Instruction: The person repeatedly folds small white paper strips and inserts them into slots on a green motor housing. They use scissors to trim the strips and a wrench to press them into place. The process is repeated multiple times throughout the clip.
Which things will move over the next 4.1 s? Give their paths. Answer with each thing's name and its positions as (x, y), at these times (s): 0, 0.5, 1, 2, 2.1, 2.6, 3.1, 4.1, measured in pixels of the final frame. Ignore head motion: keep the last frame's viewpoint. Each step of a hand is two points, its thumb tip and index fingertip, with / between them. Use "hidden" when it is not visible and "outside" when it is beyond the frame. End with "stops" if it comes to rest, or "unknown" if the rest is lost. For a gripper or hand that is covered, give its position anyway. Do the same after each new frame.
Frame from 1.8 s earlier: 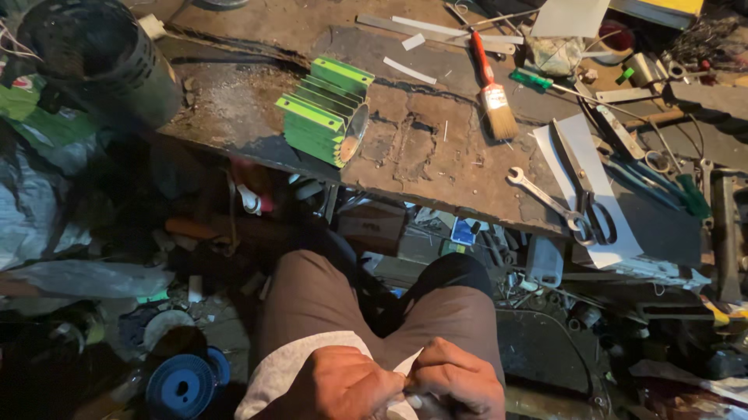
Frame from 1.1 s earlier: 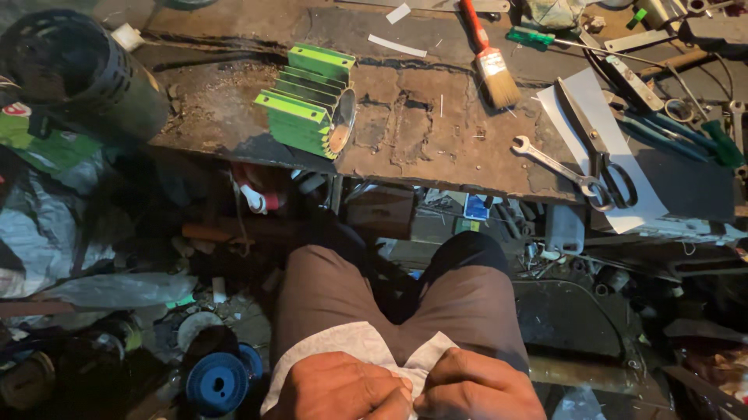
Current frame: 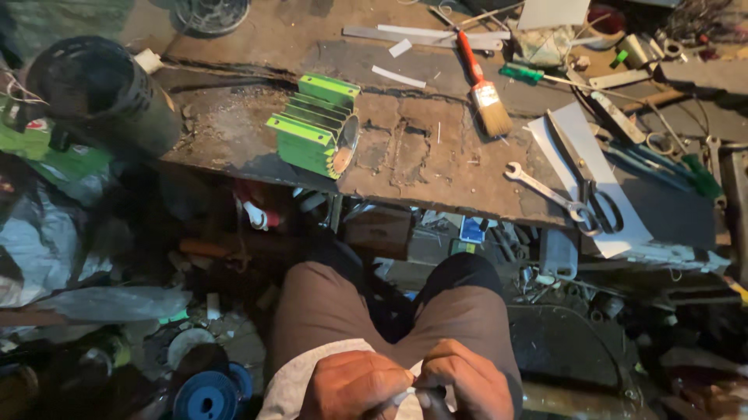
small folded white paper strip: (408, 397) (405, 394) (403, 393) (406, 360) (405, 366) (408, 378) hidden hidden
left hand: (402, 395)/(403, 378) (402, 369)/(394, 363) (401, 381)/(401, 379) (398, 368)/(395, 360) (394, 370)/(392, 361) (400, 384)/(399, 373) (418, 411)/(411, 386) outside/(390, 417)
right hand: (415, 388)/(429, 379) (424, 367)/(433, 359) (417, 385)/(428, 378) (418, 375)/(418, 360) (415, 374)/(417, 367) (411, 384)/(413, 371) (427, 405)/(425, 393) outside/(417, 418)

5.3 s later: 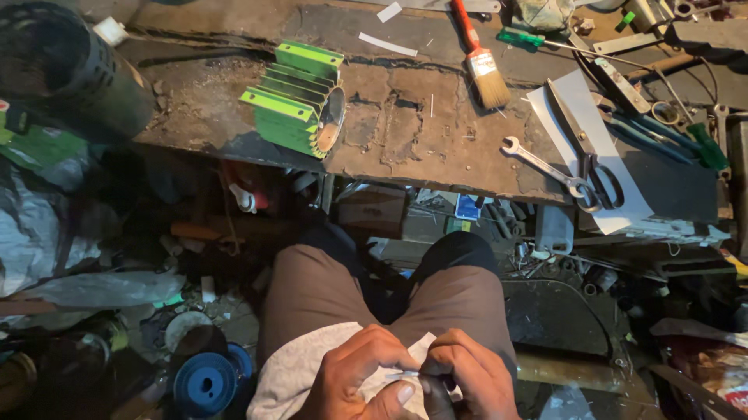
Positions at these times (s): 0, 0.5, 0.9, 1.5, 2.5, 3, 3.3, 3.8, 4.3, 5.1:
small folded white paper strip: (408, 376) (408, 382) (408, 387) (412, 374) (437, 343) (457, 223) (466, 175) (470, 174) (473, 173) (476, 170)
silver open-ended wrench: (545, 168) (545, 168) (545, 168) (545, 168) (545, 168) (545, 168) (548, 170) (540, 189) (531, 185) (533, 187)
left hand: (405, 389)/(407, 366) (399, 384)/(397, 370) (398, 385)/(403, 385) (400, 369)/(404, 363) (441, 326)/(440, 328) (476, 171)/(479, 170) (466, 191)/(466, 186) (470, 212)/(476, 180) (475, 211)/(482, 179) (467, 212)/(477, 175)
right hand: (424, 375)/(432, 365) (420, 385)/(429, 372) (416, 391)/(424, 378) (420, 385)/(430, 374) (455, 332)/(453, 332) (510, 172)/(511, 161) (505, 171)/(505, 153) (490, 176)/(503, 172) (490, 172)/(506, 174) (489, 181)/(502, 179)

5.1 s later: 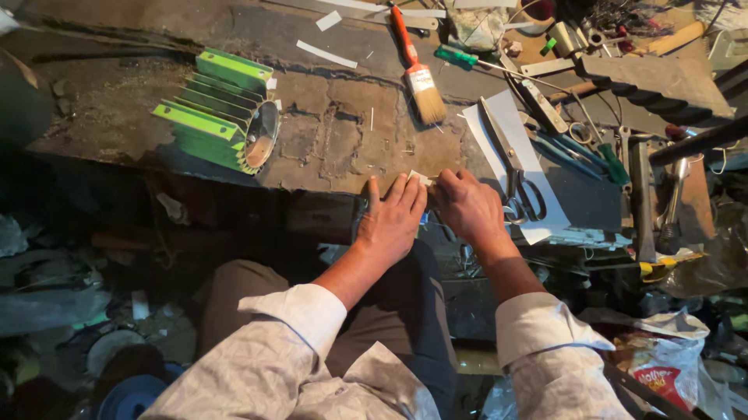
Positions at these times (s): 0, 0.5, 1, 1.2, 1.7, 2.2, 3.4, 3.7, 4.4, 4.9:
small folded white paper strip: (420, 178) (413, 177) (411, 176) (410, 176) (406, 184) (400, 178) (412, 180) (413, 177) (411, 175) (410, 202)
silver open-ended wrench: (466, 201) (462, 198) (485, 189) (485, 189) (483, 190) (484, 191) (462, 197) (464, 196) (462, 195) (471, 182)
left hand: (412, 218)/(420, 183) (417, 211)/(417, 188) (422, 176)/(423, 171) (413, 161)/(401, 150) (401, 189)/(401, 180) (402, 210)/(401, 187) (416, 226)/(421, 189) (412, 220)/(417, 181) (410, 211)/(415, 183) (421, 177)/(422, 177)
right hand: (431, 189)/(443, 188) (428, 175)/(442, 176) (443, 161)/(451, 175) (443, 161)/(450, 175) (441, 162)/(449, 175) (441, 162)/(452, 176) (430, 180)/(442, 180) (429, 181)/(441, 181) (425, 182)/(436, 181) (433, 168)/(447, 156)

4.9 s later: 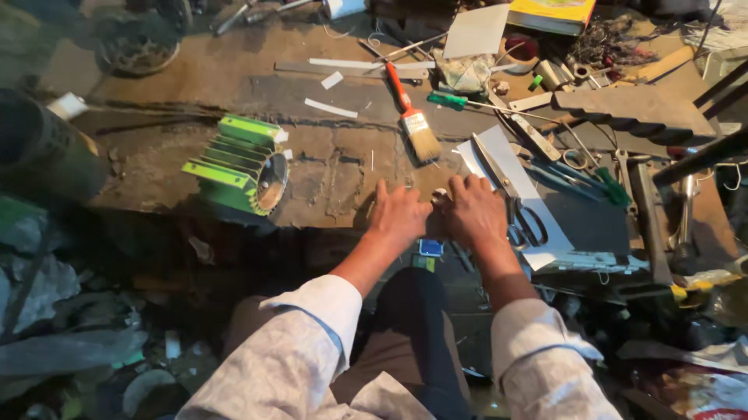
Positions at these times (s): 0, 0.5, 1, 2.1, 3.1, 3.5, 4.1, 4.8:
small folded white paper strip: (418, 234) (418, 261) (348, 308) hidden hidden hidden hidden hidden
green finned motor housing: (240, 167) (240, 167) (240, 167) (253, 178) stops
left hand: (427, 209)/(428, 209) (410, 257)/(409, 259) (340, 309)/(340, 308) (288, 128)/(266, 124) (290, 133)/(268, 132) stops
right hand: (440, 200)/(453, 188) (417, 268)/(416, 259) (355, 326)/(353, 300) (286, 196)/(284, 188) (294, 204)/(293, 189) (285, 203)/(290, 197) (284, 203)/(282, 187) (284, 198)/(282, 190)

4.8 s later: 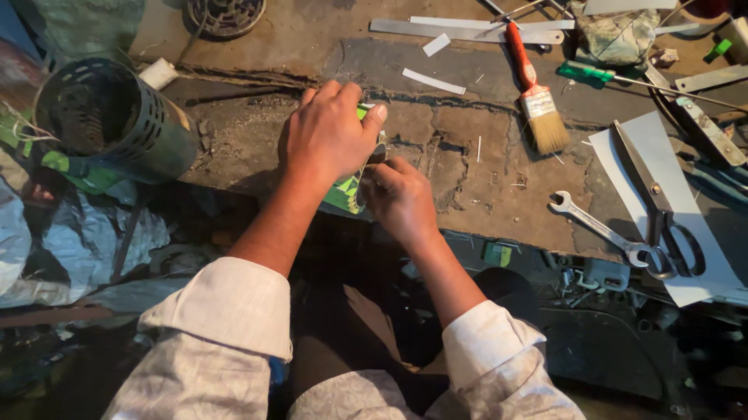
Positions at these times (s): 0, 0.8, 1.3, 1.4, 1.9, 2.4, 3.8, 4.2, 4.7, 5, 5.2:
small folded white paper strip: hidden (362, 177) (359, 176) (358, 176) (356, 176) (345, 177) (344, 175) (342, 177) (349, 176) hidden hidden
green finned motor housing: (337, 162) (337, 162) (335, 161) (335, 160) (337, 160) (334, 161) (321, 156) (322, 157) (323, 158) (331, 160) (331, 161)
left hand: (381, 110)/(354, 107) (375, 110)/(348, 106) (371, 112)/(345, 107) (371, 112)/(345, 105) (369, 113)/(344, 105) (355, 114)/(335, 102) (315, 135)/(326, 130) (304, 126)/(318, 115) (302, 113)/(313, 101) (289, 129)/(285, 143) (300, 140)/(293, 148)
right hand: (367, 181)/(366, 173) (369, 186)/(375, 175) (363, 182)/(365, 169) (362, 182)/(364, 171) (358, 175)/(371, 152) (349, 176)/(365, 150) (345, 172)/(362, 150) (344, 171)/(364, 146) (352, 172)/(369, 151) (385, 148)/(381, 145) (405, 133)/(399, 127)

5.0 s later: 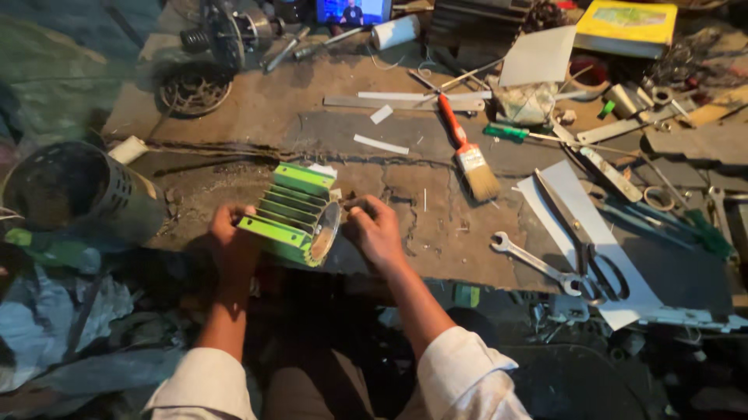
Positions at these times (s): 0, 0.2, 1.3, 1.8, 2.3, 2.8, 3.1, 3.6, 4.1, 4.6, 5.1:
small white paper strip: hidden hidden (422, 269) (405, 354) (399, 371) (408, 381) (412, 386) (406, 402) outside outside hidden
left hand: (255, 190)/(251, 203) (265, 199)/(259, 207) (243, 215)/(247, 223) (396, 352)/(397, 368) (390, 366)/(389, 381) (397, 383)/(398, 390) (368, 365)/(371, 375) (397, 410)/(403, 403) outside outside outside
right hand: (346, 201)/(342, 199) (363, 187)/(358, 182) (439, 266)/(441, 266) (402, 365)/(412, 354) (435, 370)/(445, 354) (415, 390)/(414, 375) (433, 384)/(431, 382) (426, 403)/(422, 392) outside outside outside

